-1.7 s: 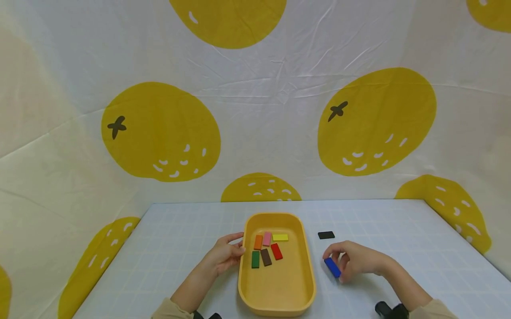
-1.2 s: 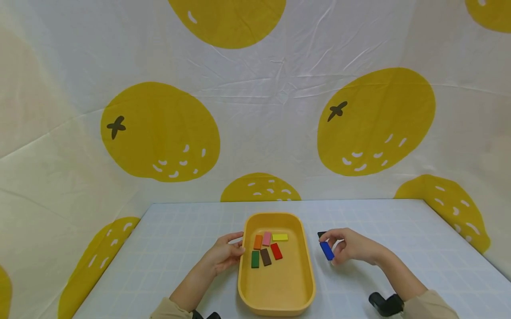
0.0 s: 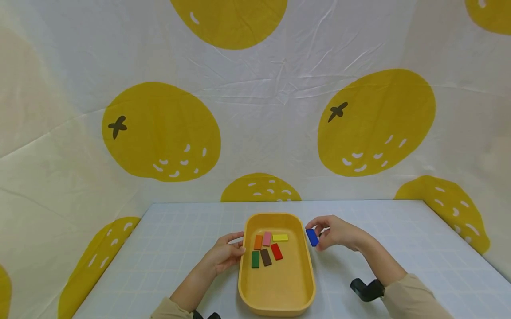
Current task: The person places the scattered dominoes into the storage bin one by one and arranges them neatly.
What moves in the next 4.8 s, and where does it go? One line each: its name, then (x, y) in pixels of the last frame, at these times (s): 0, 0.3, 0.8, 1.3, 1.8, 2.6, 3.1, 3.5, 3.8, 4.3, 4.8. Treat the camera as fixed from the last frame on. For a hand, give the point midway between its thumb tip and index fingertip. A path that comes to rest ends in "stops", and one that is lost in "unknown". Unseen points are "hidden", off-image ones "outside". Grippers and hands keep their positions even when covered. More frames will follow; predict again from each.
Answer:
blue domino: (312, 237) (306, 234) (296, 229) (286, 226) (282, 229) (283, 233) (283, 235) (287, 248) stops
right hand: (311, 241) (304, 238) (295, 234) (284, 231) (280, 234) (282, 237) (283, 239) (284, 237) (288, 232) (303, 228) (320, 231)

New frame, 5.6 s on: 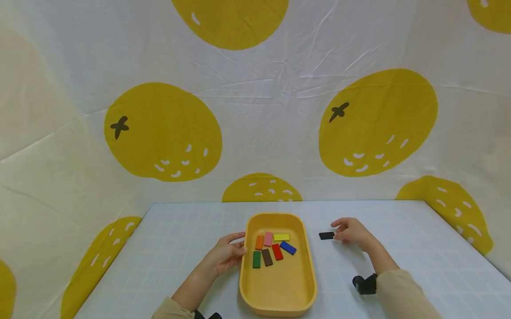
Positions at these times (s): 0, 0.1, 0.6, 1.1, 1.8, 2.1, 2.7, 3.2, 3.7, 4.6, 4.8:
black domino: (327, 236) (327, 236) (326, 235) (324, 236) (323, 233) (321, 230) (313, 221) (304, 220) (293, 221) (273, 231) (269, 234)
right hand: (334, 234) (334, 234) (328, 239) (325, 241) (325, 238) (322, 234) (313, 225) (304, 224) (293, 225) (274, 235) (269, 239)

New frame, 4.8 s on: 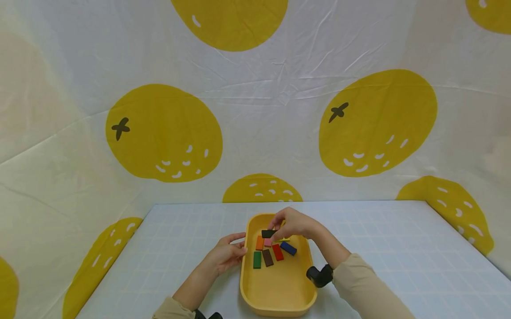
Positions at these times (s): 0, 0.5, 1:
black domino: (269, 234) (261, 245) (260, 259)
right hand: (269, 239) (263, 251) (262, 264)

